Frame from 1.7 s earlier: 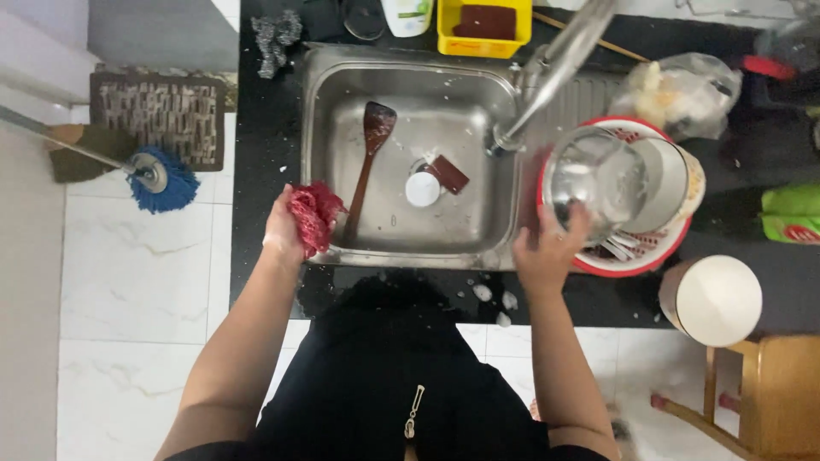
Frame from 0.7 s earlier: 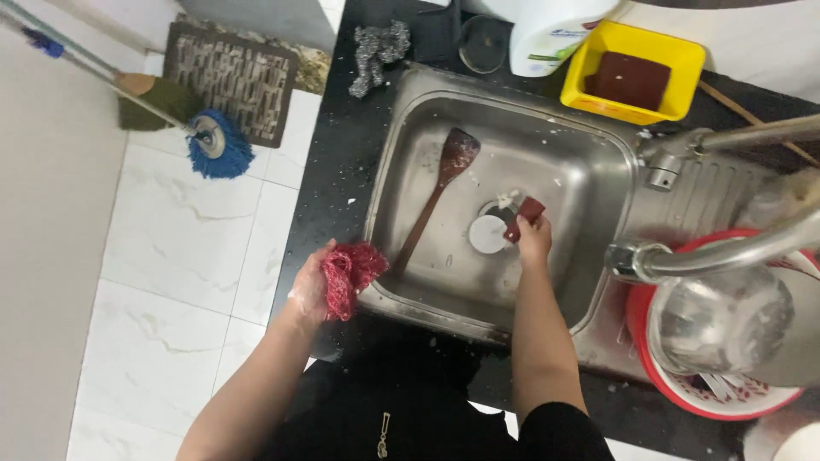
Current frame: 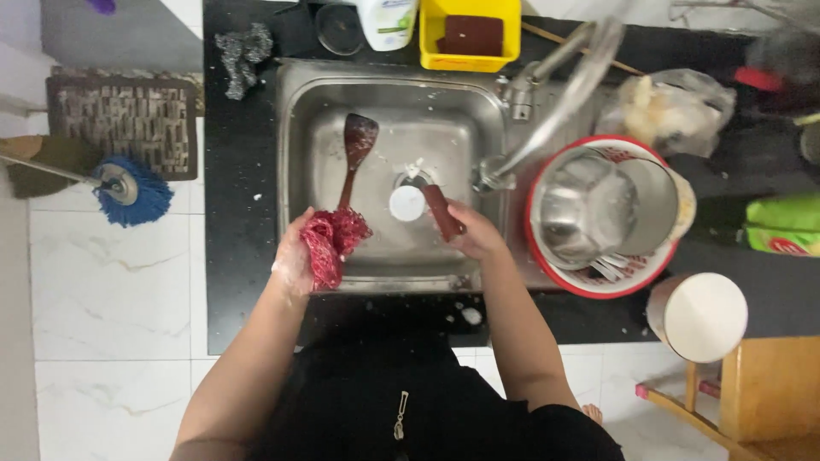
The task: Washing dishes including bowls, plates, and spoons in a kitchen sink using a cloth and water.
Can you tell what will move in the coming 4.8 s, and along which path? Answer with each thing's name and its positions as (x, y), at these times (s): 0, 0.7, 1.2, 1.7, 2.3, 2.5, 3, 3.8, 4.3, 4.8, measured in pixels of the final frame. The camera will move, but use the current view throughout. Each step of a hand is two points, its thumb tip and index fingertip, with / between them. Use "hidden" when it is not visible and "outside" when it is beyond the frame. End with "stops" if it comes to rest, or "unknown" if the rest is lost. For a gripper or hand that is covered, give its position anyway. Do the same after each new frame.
red mesh dishcloth: (332, 243) (336, 264) (335, 260) (348, 262) (332, 257) (312, 265) (274, 285) (306, 284) (280, 303) (277, 297)
small brown rectangular packet: (442, 211) (753, 123) (730, 85) (702, 109) hidden hidden hidden hidden hidden hidden
round white plastic lid: (406, 202) (406, 202) (406, 202) (406, 202) (406, 202) (403, 200) (429, 186) (317, 240) (272, 256) (271, 252)
left hand: (316, 202)/(329, 223) (307, 234)/(320, 254) (303, 230)/(318, 252) (318, 230)/(328, 257) (297, 230)/(324, 239) (271, 233)/(309, 239) (232, 262)/(265, 274) (310, 249)/(304, 250) (271, 268)/(272, 268) (263, 260)/(271, 262)
right hand: (442, 205)/(439, 200) (715, 136)/(740, 108) (714, 95)/(729, 74) (683, 122)/(679, 103) (412, 243)/(416, 212) (393, 221)/(407, 181) (425, 176)/(426, 182) (388, 239)/(387, 246) (414, 197)/(417, 198) (416, 193)/(422, 190)

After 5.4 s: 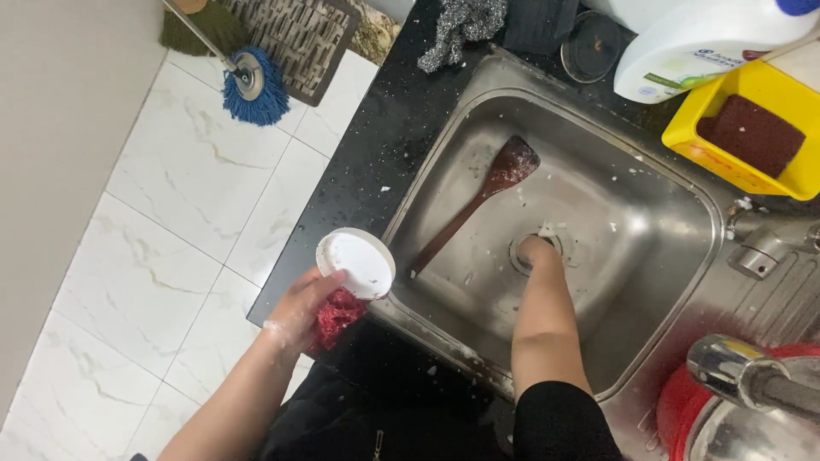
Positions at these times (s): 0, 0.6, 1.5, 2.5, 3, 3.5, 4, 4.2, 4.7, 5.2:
red mesh dishcloth: (337, 315) (334, 323) (357, 325) (389, 361) (404, 361) (489, 363) (565, 310) (569, 328) (552, 358) (580, 350)
round white plastic lid: (355, 262) (353, 269) (382, 262) (404, 291) (425, 294) (547, 334) (566, 331) (550, 315) (578, 324) (577, 323)
small white straw with scraps: hidden hidden (604, 312) outside outside stops
left hand: (337, 271)/(340, 270) (344, 276)/(345, 270) (368, 281)/(374, 258) (390, 318)/(387, 293) (415, 321)/(409, 292) (545, 358)/(509, 324) (539, 318)/(561, 297) (555, 350)/(565, 323) (575, 351)/(586, 327) (556, 356)/(565, 344)
right hand: (523, 246)/(527, 249) (535, 254)/(536, 251) (622, 338)/(622, 327) outside outside (586, 326)/(568, 273) (599, 303)/(565, 274) (598, 307)/(568, 279) (607, 303)/(573, 272) (618, 301)/(586, 270)

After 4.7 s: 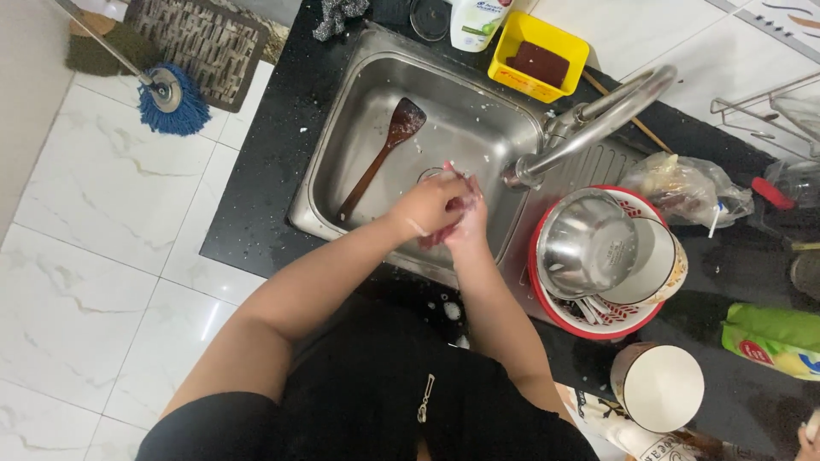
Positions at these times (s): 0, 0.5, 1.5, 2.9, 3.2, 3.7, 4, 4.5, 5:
red mesh dishcloth: (445, 223) (461, 212) (446, 199) (424, 180) (420, 168) (443, 207) (440, 215) (448, 216) (441, 225)
round white plastic lid: (457, 196) (459, 199) (467, 194) (441, 204) (442, 200) (454, 187) (452, 201) (447, 185) (441, 186)
left hand: (458, 213)/(462, 195) (446, 221)/(451, 212) (438, 176)/(443, 159) (435, 191)/(428, 177) (432, 179)/(425, 161) (438, 211)/(438, 203) (449, 189)/(451, 185) (446, 227)/(447, 215) (455, 225)/(455, 195)
right hand: (471, 174)/(448, 161) (479, 174)/(458, 161) (487, 171)/(462, 160) (446, 195)/(454, 196) (450, 192)/(459, 192) (474, 184)/(473, 185) (468, 179)/(457, 179) (455, 174)/(455, 181) (440, 185)/(427, 193)

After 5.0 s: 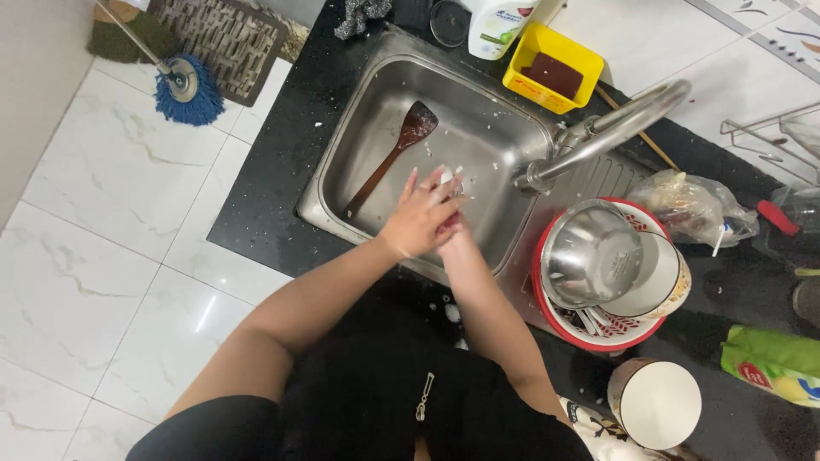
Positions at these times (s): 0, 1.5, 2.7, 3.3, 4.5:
red mesh dishcloth: (447, 224) (446, 196) (455, 210) (449, 225) (327, 177)
round white plastic lid: (448, 188) (466, 197) (457, 192) (473, 212) hidden
left hand: (461, 225)/(463, 196) (478, 215)/(465, 185) (445, 213)/(451, 201) (451, 226)/(441, 205) (320, 149)/(334, 160)
right hand: (447, 187)/(434, 194) (489, 187)/(445, 170) (477, 188)/(459, 194) (479, 210)/(488, 206) (382, 185)/(396, 182)

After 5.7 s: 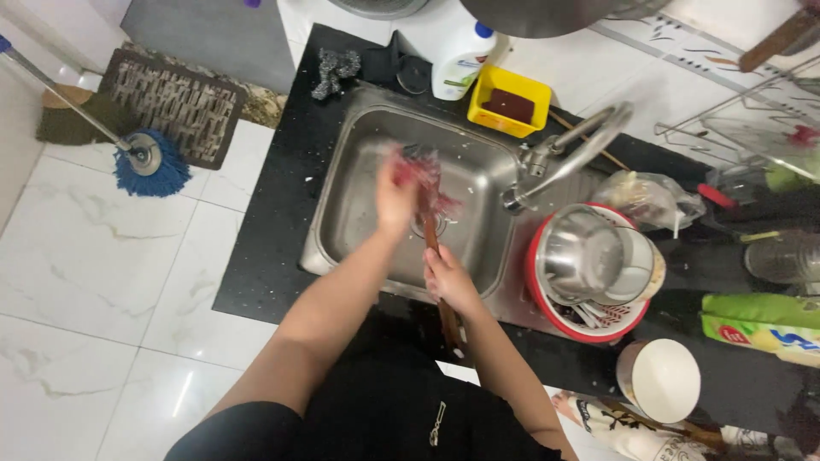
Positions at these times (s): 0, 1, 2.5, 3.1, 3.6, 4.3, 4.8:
red mesh dishcloth: (418, 179) (430, 174) (411, 198) (417, 169) (427, 218) (424, 230) (393, 220)
wooden spatula: (430, 233) (461, 224) (452, 228) (446, 223) (424, 204) (535, 213) (461, 261)
left hand: (419, 174)/(402, 153) (447, 173)/(439, 150) (439, 192)/(419, 165) (414, 146)/(406, 156) (448, 200)/(436, 205) (428, 236)/(428, 216) (394, 227)/(391, 211)
right hand: (428, 249)/(421, 261) (480, 257)/(478, 266) (469, 250)/(472, 253) (453, 247)/(457, 248) (452, 238)/(464, 226) (602, 195)/(581, 174) (449, 252)/(458, 256)

